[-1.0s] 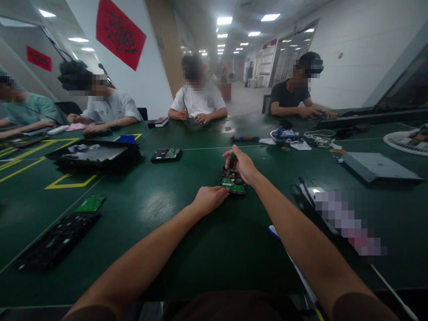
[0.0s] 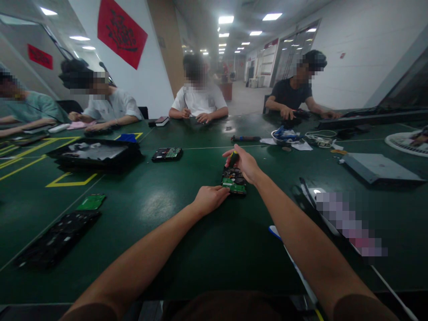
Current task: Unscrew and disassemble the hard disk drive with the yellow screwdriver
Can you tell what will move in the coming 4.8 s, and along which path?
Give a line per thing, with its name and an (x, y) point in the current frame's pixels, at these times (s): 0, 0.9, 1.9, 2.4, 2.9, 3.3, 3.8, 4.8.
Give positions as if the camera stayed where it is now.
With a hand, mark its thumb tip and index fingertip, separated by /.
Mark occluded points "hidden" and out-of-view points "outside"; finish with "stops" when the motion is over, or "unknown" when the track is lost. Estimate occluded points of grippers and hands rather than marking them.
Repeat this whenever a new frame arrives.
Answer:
right hand: (234, 143)/(225, 155) (228, 148)/(224, 154) (230, 147)/(226, 157) (230, 147)/(227, 157) (229, 147)/(229, 156) (233, 145)/(226, 157) (232, 145)/(225, 157) (227, 150)/(225, 157)

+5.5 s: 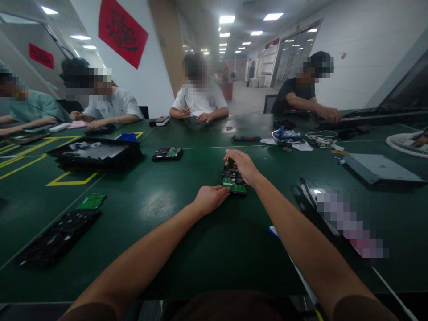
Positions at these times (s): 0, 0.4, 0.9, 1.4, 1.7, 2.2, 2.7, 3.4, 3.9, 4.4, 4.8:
right hand: (227, 149)/(226, 158) (228, 149)/(226, 156) (235, 144)/(226, 156) (230, 148)/(227, 157) (231, 147)/(227, 156) (228, 150)/(226, 157) (228, 150)/(230, 157) (228, 149)/(228, 157) stops

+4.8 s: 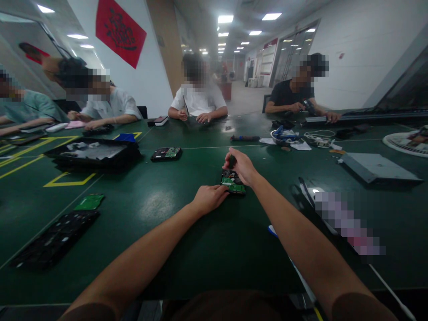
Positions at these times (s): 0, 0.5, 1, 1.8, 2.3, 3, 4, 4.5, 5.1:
yellow and black screwdriver: (231, 162) (231, 163) (233, 161) (231, 163) (232, 161) (230, 164) (235, 157) (249, 156) (249, 173)
left hand: (228, 193)/(227, 189) (229, 194)/(229, 188) (229, 192)/(229, 187) (228, 193)/(228, 187) (228, 193)/(228, 187) (228, 193)/(228, 187) (228, 193)/(228, 186) (228, 193)/(229, 186) (217, 178)/(218, 177)
right hand: (229, 147)/(227, 158) (229, 148)/(227, 157) (234, 144)/(225, 156) (227, 149)/(229, 155) (234, 143)/(225, 155) (225, 150)/(225, 158) (222, 154)/(225, 155) (242, 159)/(243, 160) (249, 181)/(248, 179)

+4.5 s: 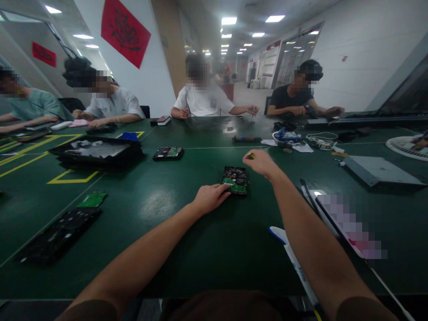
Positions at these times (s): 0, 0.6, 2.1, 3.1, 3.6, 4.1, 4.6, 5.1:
yellow and black screwdriver: (251, 157) (250, 174) (250, 173) (249, 169) (248, 168) (247, 169) (243, 170) (245, 173)
black hard disk drive with green circuit board: (235, 180) (235, 180) (235, 180) (235, 180) (234, 180) (235, 180) (230, 183) (226, 185)
left hand: (229, 193)/(230, 186) (219, 178)/(219, 177) (219, 180)/(220, 181) (218, 182)/(221, 181) (232, 193)/(224, 174) (238, 202)/(223, 173) (240, 201)/(221, 170) (225, 203)/(215, 172)
right hand: (244, 160)/(244, 160) (250, 182)/(249, 180) (250, 182)/(248, 180) (247, 176)/(250, 175) (245, 174)/(245, 167) (244, 174)/(245, 170) (241, 176)/(245, 174) (246, 183)/(247, 181)

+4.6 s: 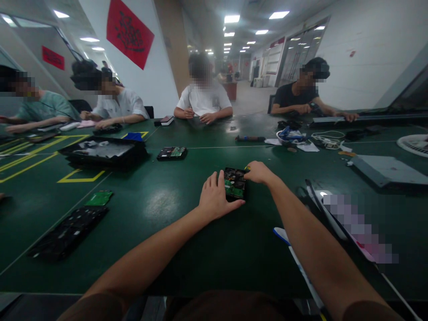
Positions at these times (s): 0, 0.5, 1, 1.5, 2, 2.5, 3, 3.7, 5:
yellow and black screwdriver: (247, 169) (248, 173) (242, 174) (243, 185) (245, 171) (242, 173) stops
black hard disk drive with green circuit board: (233, 183) (229, 185) (222, 186) (222, 189) (226, 190) stops
left hand: (243, 201)/(224, 170) (229, 203)/(218, 172) (204, 197)/(204, 177) (201, 185)/(206, 178) (211, 182)/(220, 173) (219, 179)/(224, 174) (223, 184)/(229, 179) stops
right hand: (244, 176)/(248, 174) (249, 182)/(251, 181) (243, 182)/(237, 170) (246, 193)/(241, 192) (244, 179)/(242, 178) (239, 179)/(240, 178) stops

